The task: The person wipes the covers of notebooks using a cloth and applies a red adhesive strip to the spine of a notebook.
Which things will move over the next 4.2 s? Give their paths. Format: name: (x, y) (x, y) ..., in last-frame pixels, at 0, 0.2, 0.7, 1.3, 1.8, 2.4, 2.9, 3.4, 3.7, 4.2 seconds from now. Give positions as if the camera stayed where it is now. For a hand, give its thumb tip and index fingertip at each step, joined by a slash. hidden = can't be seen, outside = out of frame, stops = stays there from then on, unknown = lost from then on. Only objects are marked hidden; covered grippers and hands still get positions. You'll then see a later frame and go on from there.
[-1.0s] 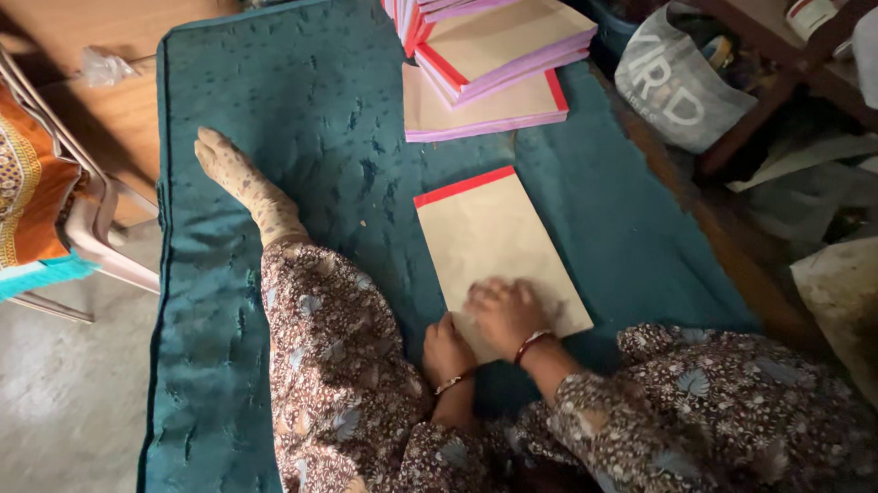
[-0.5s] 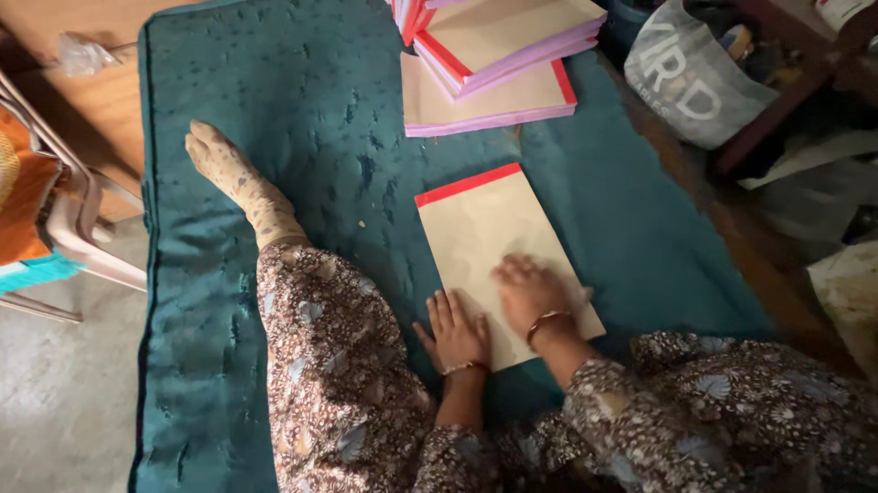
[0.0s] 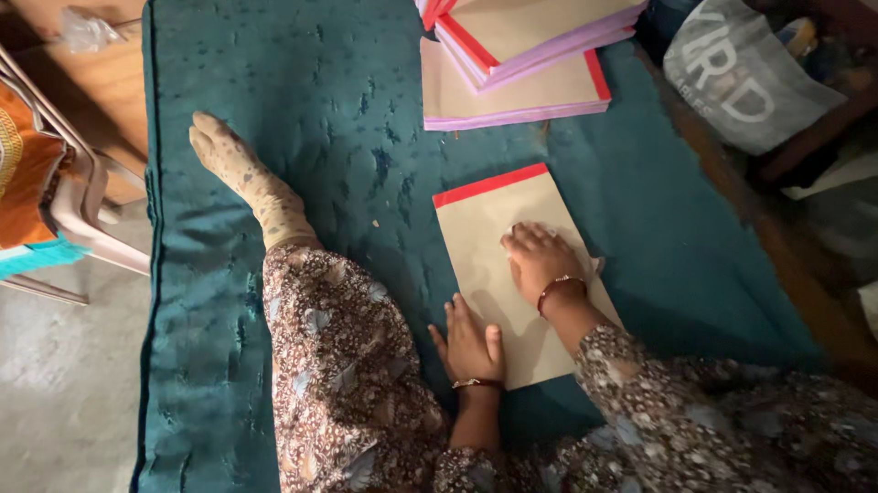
small pale wiping cloth: (562, 256) (511, 267) (471, 206) (570, 199) (541, 289) (595, 292) (534, 316) (590, 281) (571, 291) (545, 296)
left hand: (497, 324)/(456, 297) (492, 322)/(450, 295) (485, 313)/(449, 289) (487, 315)/(451, 292) (491, 328)/(455, 297) (511, 344)/(469, 311) (502, 339)/(464, 307) stops
right hand: (514, 262)/(502, 245) (475, 285)/(464, 269) (437, 214)/(433, 195) (530, 198)/(532, 181) (509, 301)/(500, 278) (545, 288)/(543, 263) (490, 336)/(485, 307) (540, 279)/(534, 257) (521, 297)/(516, 272) (508, 307)/(500, 284)

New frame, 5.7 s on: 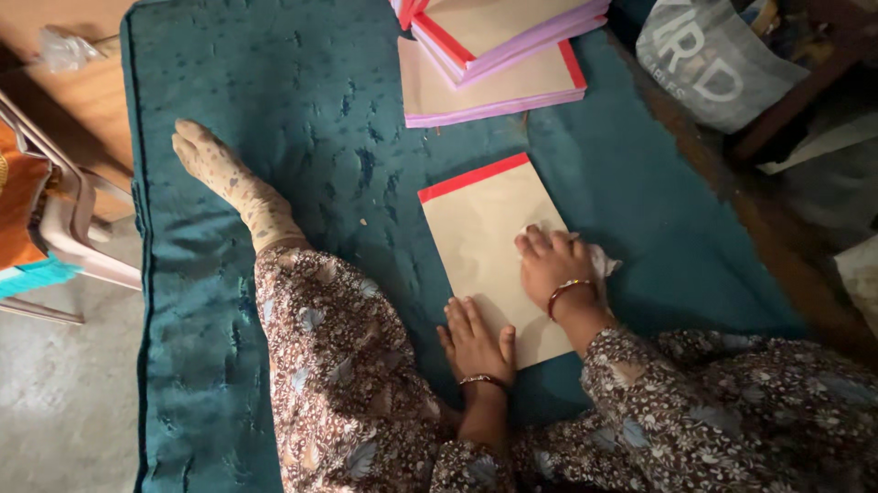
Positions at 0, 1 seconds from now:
small pale wiping cloth: (573, 256) (478, 241)
left hand: (511, 325)/(463, 299) (485, 318)/(444, 294)
right hand: (525, 264)/(521, 238) (438, 257)/(431, 237)

